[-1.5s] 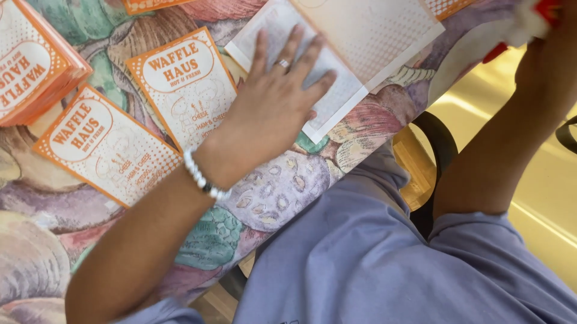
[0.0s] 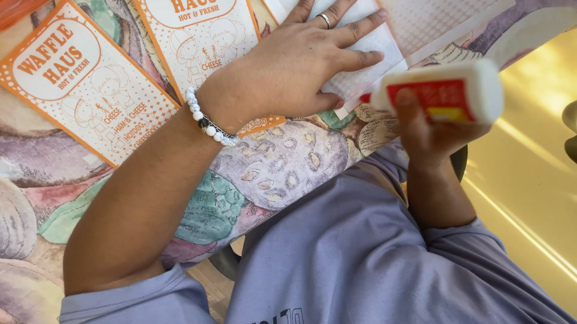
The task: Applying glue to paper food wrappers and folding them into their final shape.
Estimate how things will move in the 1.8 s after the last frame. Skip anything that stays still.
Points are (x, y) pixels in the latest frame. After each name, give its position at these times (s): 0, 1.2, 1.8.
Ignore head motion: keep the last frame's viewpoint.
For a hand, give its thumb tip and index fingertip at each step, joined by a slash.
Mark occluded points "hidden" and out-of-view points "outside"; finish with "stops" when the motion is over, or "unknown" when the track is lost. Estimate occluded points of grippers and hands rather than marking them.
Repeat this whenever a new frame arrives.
white glue bottle with red label and tip: (437, 94) (438, 108) (444, 99)
right hand: (412, 85)/(493, 75) (413, 99)/(469, 95) (421, 87)/(445, 93)

